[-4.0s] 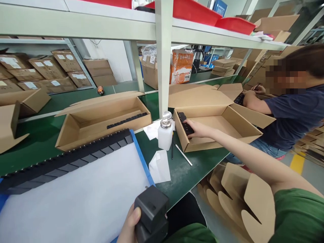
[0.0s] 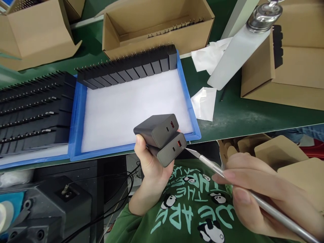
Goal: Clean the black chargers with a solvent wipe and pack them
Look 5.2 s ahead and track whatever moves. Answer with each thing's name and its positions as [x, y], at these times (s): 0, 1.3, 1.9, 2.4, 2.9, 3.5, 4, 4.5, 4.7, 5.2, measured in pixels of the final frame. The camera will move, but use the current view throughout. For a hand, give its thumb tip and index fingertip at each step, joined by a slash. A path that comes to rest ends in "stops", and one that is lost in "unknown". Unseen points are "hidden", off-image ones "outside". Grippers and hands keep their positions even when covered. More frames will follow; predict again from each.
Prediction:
pair of black chargers: [161, 138] [162, 138] [162, 138] [162, 138] [154, 133] [201, 112] [206, 109] [204, 109] [203, 109] [200, 112]
silver craft knife: hidden [256, 188] [253, 185] [253, 184] [274, 148] [224, 137] [243, 135] [238, 131] [238, 132] [255, 139]
left hand: [135, 127]/[152, 113] [139, 132]/[154, 120] [140, 135]/[152, 121] [141, 137]/[155, 121] [134, 123]/[150, 116] [190, 96]/[202, 101] [199, 92]/[204, 98] [195, 93]/[202, 97] [194, 94]/[202, 97] [191, 96]/[202, 100]

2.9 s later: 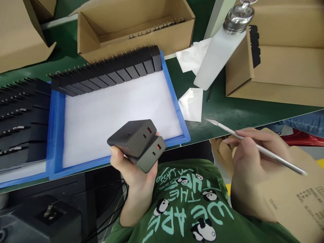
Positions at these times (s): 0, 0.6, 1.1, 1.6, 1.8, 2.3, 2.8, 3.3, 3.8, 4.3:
pair of black chargers: [138, 144] [188, 115] [193, 112] [191, 112] [190, 111] [188, 115] [170, 135] [168, 135] [173, 138] [170, 136]
silver craft knife: [257, 147] [213, 137] [231, 135] [226, 130] [226, 132] [242, 137] [223, 113] [227, 111] stops
left hand: [112, 137]/[133, 125] [175, 100]/[188, 103] [184, 95]/[190, 100] [181, 97]/[188, 99] [179, 97]/[188, 99] [177, 100]/[189, 103] [154, 115]/[183, 122] [151, 115]/[180, 124] [157, 118]/[182, 125] [180, 148]/[160, 121]
right hand: [238, 134]/[236, 131] [208, 139]/[202, 132] [226, 129]/[216, 129] [222, 132]/[220, 125] [221, 135]/[219, 129] [236, 139]/[236, 133] [214, 125]/[219, 105] [176, 159]/[164, 162] [192, 157]/[193, 157] [212, 161]/[189, 123]

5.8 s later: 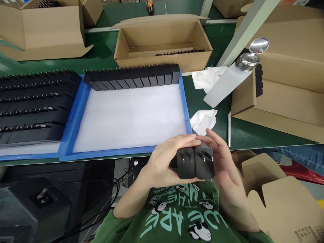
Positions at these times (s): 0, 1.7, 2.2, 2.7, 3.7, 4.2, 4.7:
row of four black chargers: [165, 75] [165, 75] [165, 76] [167, 98] [165, 135] stops
left hand: [208, 185]/[200, 134] [156, 48]/[152, 43] [162, 79]/[160, 69] [165, 108]/[155, 91] [160, 140]/[151, 114] [160, 141]/[150, 115] [159, 138]/[148, 113]
right hand: [213, 168]/[203, 133] [265, 94]/[262, 94] [166, 79]/[167, 63] [167, 107]/[164, 86] [215, 129]/[224, 107] [202, 129]/[202, 120] [202, 124]/[199, 126]

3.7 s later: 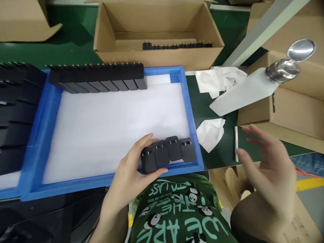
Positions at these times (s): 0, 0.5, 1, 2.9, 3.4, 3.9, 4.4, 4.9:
white wipe: [211, 134] [211, 134] [212, 130] hidden hidden [155, 178] [154, 170] [165, 164]
left hand: [164, 165]/[152, 134] [164, 167]/[151, 134] [163, 164]/[147, 131] [164, 169]/[152, 135] [165, 168]/[154, 135] [163, 165]/[158, 142] [153, 163]/[158, 143] [159, 162]/[158, 142]
right hand: [232, 152]/[245, 128] [211, 146]/[211, 135] [212, 140]/[208, 141] unknown

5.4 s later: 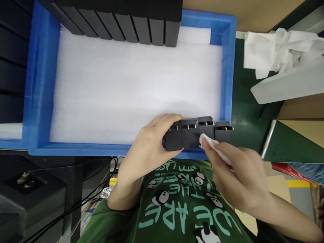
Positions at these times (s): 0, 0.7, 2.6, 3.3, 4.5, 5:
row of four black chargers: [197, 135] [203, 134] [198, 134] [215, 133] [205, 132] [202, 131]
white wipe: [210, 143] [198, 151] [233, 139] [226, 147] [218, 137] [216, 128]
left hand: [178, 142]/[185, 121] [180, 143]/[186, 122] [188, 150]/[187, 111] [215, 138]/[221, 125] [204, 136]/[203, 119] [202, 135]/[203, 119]
right hand: [217, 158]/[205, 149] [203, 163]/[191, 153] [236, 151]/[237, 134] [225, 151]/[222, 149] [224, 151]/[211, 127] [222, 148]/[211, 124]

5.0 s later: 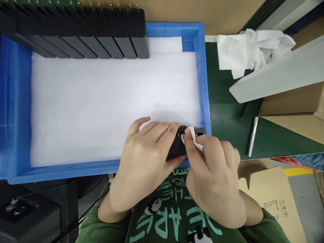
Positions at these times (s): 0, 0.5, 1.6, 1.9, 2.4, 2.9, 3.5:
row of four black chargers: [179, 140] [194, 142] [186, 141] [185, 141] [184, 141] [177, 146] [176, 144]
white wipe: [192, 136] [227, 133] [200, 149] [197, 147] [196, 140] [254, 168] [178, 141]
left hand: [181, 144]/[179, 128] [196, 150]/[192, 124] [184, 145]/[183, 126] [184, 143]/[182, 126] [183, 144]/[182, 128] [180, 163]/[170, 123] [170, 155]/[160, 122]
right hand: [199, 156]/[187, 133] [226, 147]/[217, 127] [209, 159]/[193, 144] [204, 159]/[190, 142] [203, 159]/[189, 141] [252, 180]/[243, 168] [184, 158]/[172, 141]

